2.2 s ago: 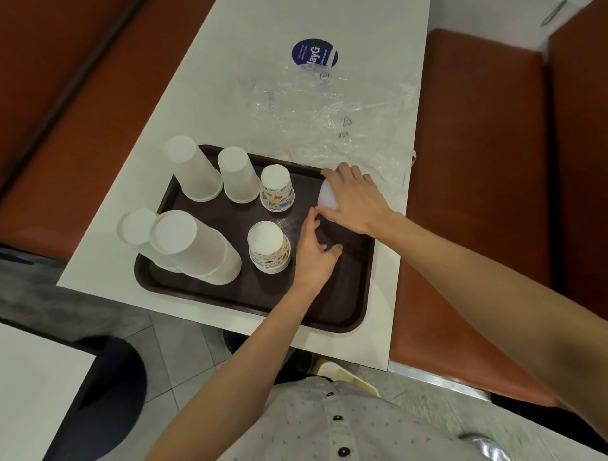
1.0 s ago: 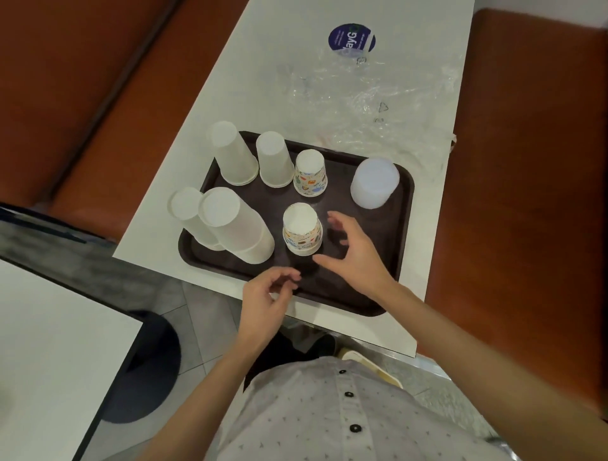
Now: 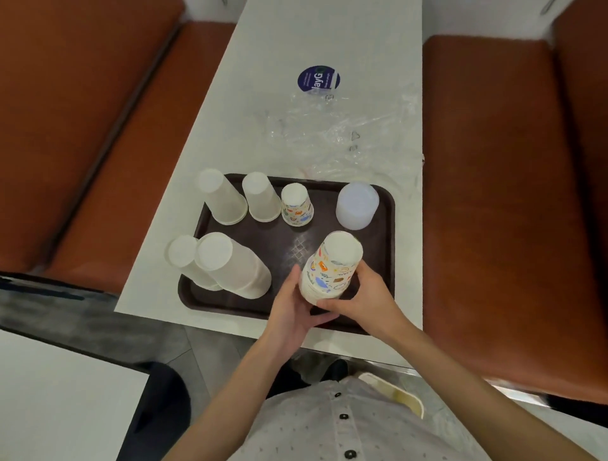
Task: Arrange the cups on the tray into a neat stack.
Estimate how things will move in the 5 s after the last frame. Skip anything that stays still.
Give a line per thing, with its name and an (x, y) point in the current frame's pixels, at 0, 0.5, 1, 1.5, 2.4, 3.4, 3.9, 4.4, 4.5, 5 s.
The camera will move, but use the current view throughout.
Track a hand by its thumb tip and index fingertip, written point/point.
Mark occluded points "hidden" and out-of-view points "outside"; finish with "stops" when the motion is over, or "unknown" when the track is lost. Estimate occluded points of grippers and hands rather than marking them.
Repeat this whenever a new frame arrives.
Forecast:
stack of patterned paper cups: (330, 268) (335, 256) (240, 159) (209, 134) (198, 157) (224, 159) (224, 174) (220, 173) (221, 174) (227, 172)
patterned paper cup: hidden hidden hidden hidden (293, 194) (265, 189) (265, 189) hidden hidden hidden
patterned paper cup: hidden hidden hidden hidden hidden hidden (273, 98) (286, 182) (288, 187) (278, 192)
left hand: (299, 266)/(322, 263) (310, 251)/(337, 249) (242, 185)/(231, 145) (211, 163)/(219, 133) (207, 167)/(209, 146) (228, 163)/(236, 148) (230, 173)/(231, 155) (228, 173)/(224, 161) (231, 175)/(225, 164) (235, 170)/(230, 160)
right hand: (314, 302)/(327, 255) (329, 269)/(340, 224) (247, 154)/(263, 122) (225, 128)/(237, 112) (284, 205)/(301, 177) (264, 129)/(268, 121) (313, 101)/(330, 88) (300, 190)/(314, 163) (301, 196)/(314, 170) (292, 178)/(315, 148)

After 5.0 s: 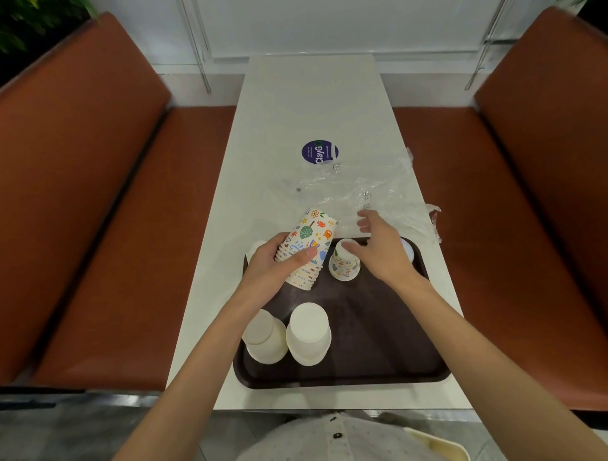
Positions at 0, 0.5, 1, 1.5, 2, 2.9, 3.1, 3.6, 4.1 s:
stack of patterned paper cups: (306, 247) (315, 242) (301, 247) (305, 248) (310, 244) (310, 247) (312, 245) (300, 235) (300, 236)
patterned paper cup: hidden (321, 227) (367, 200) (348, 250) (348, 259) (351, 261) (351, 261) (351, 261) hidden
patterned paper cup: hidden hidden hidden hidden hidden (335, 217) (354, 204) (353, 237) (345, 258)
left hand: (312, 245)/(302, 236) (324, 250)/(314, 233) (311, 252)/(297, 233) (314, 252)/(301, 234) (319, 252)/(307, 237) (328, 253)/(306, 229) (324, 260)/(305, 235) (306, 245)/(295, 232) (306, 245)/(297, 232)
right hand: (343, 242)/(357, 215) (329, 221)/(331, 209) (373, 195)/(385, 179) (346, 256)/(355, 230) (346, 267)/(354, 236) (343, 216)/(348, 199) (361, 207)/(367, 192) (353, 245)/(365, 217) (347, 267)/(353, 244)

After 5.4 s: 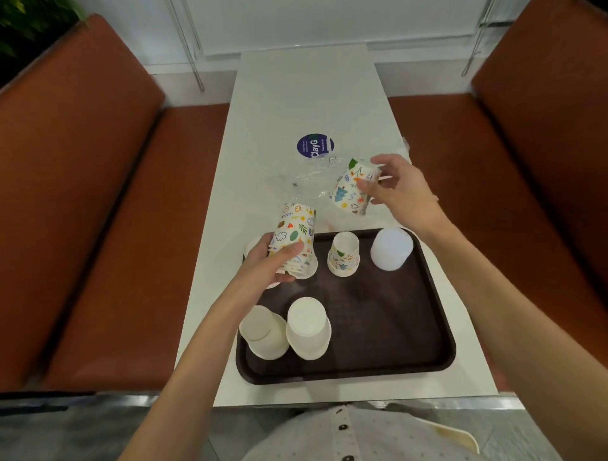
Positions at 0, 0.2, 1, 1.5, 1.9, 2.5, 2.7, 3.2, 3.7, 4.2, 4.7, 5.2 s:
stack of patterned paper cups: (293, 238) (288, 235) (288, 237) (312, 232) (307, 228) (281, 222) (287, 222) (294, 227) (291, 229) (289, 235) (313, 243) (310, 263)
patterned paper cup: (355, 186) (352, 214) (343, 256) (345, 255) (345, 255) (345, 255) (345, 255) hidden hidden hidden hidden hidden
patterned paper cup: hidden hidden hidden (313, 219) (310, 214) (360, 187) (350, 223) (341, 249) (342, 248) (337, 255) (343, 260) (343, 260)
left hand: (299, 241)/(290, 233) (295, 239)/(285, 230) (295, 240)/(283, 230) (318, 235)/(314, 229) (305, 239)/(308, 228) (287, 233)/(286, 221) (290, 228)/(290, 219) (290, 233)/(298, 226) (294, 234)/(293, 227) (287, 239)/(291, 232) (318, 244)/(315, 237) (325, 267)/(316, 246)
right hand: (360, 180)/(371, 159) (353, 220)/(358, 189) (357, 265)/(340, 237) (320, 208)/(309, 198) (319, 199)/(308, 191) (364, 165)/(368, 167) (342, 214)/(357, 201) (328, 247)/(345, 226) (328, 245)/(347, 221) (323, 252)/(343, 226) (323, 204)/(326, 212) (328, 216)/(325, 201)

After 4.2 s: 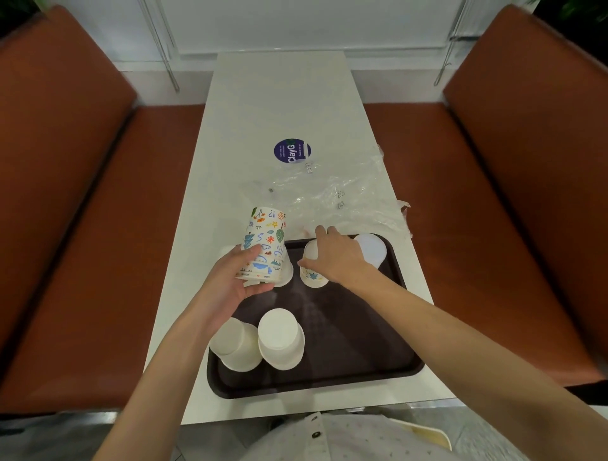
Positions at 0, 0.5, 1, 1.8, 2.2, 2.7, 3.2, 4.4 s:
stack of patterned paper cups: (262, 244) (287, 252) (284, 272) (267, 264) (268, 261) (270, 259) (289, 245) (273, 249)
patterned paper cup: hidden hidden (290, 239) (311, 259) (308, 264) stops
left hand: (260, 248)/(264, 240) (291, 253)/(289, 245) (299, 276)/(291, 254) (277, 283)/(263, 257) (279, 275)/(266, 252) (283, 270)/(273, 252) (303, 270)/(290, 241) (288, 267)/(270, 246)
right hand: (299, 259)/(319, 232) (296, 212)/(300, 219) (301, 225)/(299, 209) (320, 259)/(318, 231) (315, 269)/(315, 243) (313, 265)/(316, 230) (297, 231)/(299, 219) (333, 213)/(337, 177)

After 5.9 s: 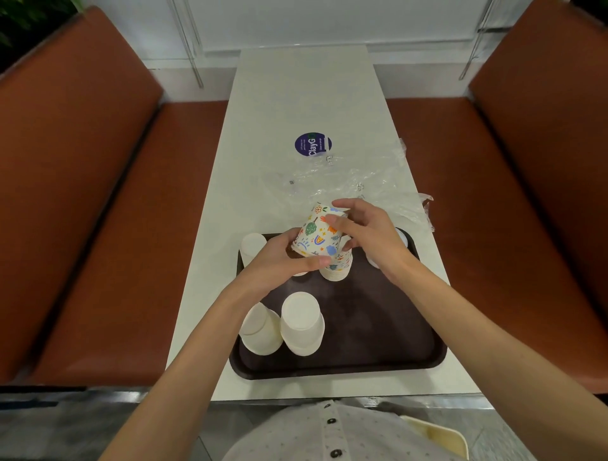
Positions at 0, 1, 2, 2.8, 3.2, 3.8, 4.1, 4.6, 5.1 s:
stack of patterned paper cups: (319, 232) (328, 238) (299, 239) (305, 235) (318, 229) (343, 217) (338, 235) (336, 247) (336, 248)
patterned paper cup: hidden (336, 224) (340, 244) (337, 253) (337, 253) (337, 253) hidden hidden hidden
left hand: (331, 255)/(320, 233) (333, 248)/(325, 238) (303, 256)/(288, 234) (312, 258)/(290, 215) (316, 248)/(304, 207) (296, 228)/(284, 198) (287, 236)/(284, 211) (285, 242)/(287, 223) (246, 324)/(250, 317)
right hand: (326, 217)/(331, 203) (342, 208)/(339, 196) (340, 246)/(338, 216) (341, 205)/(336, 203) (335, 235)/(326, 205) (344, 218)/(348, 189) (335, 238)/(336, 210) (331, 250)/(335, 226) (326, 338)/(317, 285)

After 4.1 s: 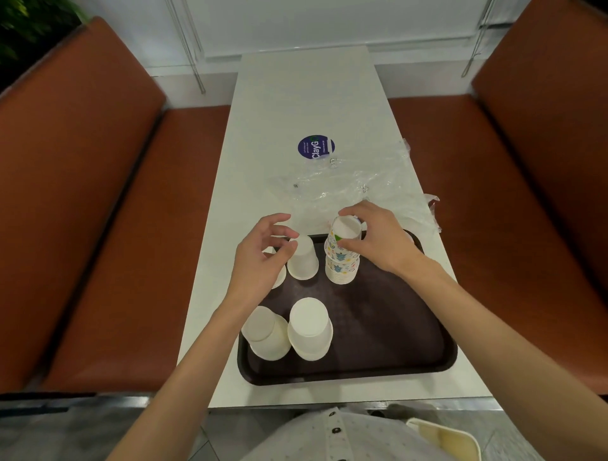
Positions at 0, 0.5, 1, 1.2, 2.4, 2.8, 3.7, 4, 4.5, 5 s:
stack of patterned paper cups: (344, 239) (342, 250) (342, 252) (342, 252) (342, 252) (342, 252) (342, 252) (342, 252) hidden hidden
tall stack of white paper cups: (311, 328) (311, 328) (311, 328) (309, 325) (384, 306) (384, 309) (387, 289) (386, 277) (364, 250) (353, 221)
left hand: (292, 242)/(289, 217) (291, 248)/(292, 229) (253, 332)/(257, 325) (267, 356)/(275, 349) (392, 324)/(364, 289) (387, 304)/(377, 294) (340, 277)/(368, 287) (356, 289)/(362, 290) (322, 284)/(350, 277) (330, 287)/(344, 272)
right hand: (341, 243)/(340, 214) (337, 254)/(340, 230) (334, 344)/(323, 290) (307, 362)/(308, 299) (387, 278)/(386, 263) (385, 276)/(386, 266) (404, 253)/(388, 260) (389, 252)/(394, 241) (372, 221)/(376, 195) (373, 157)/(352, 165)

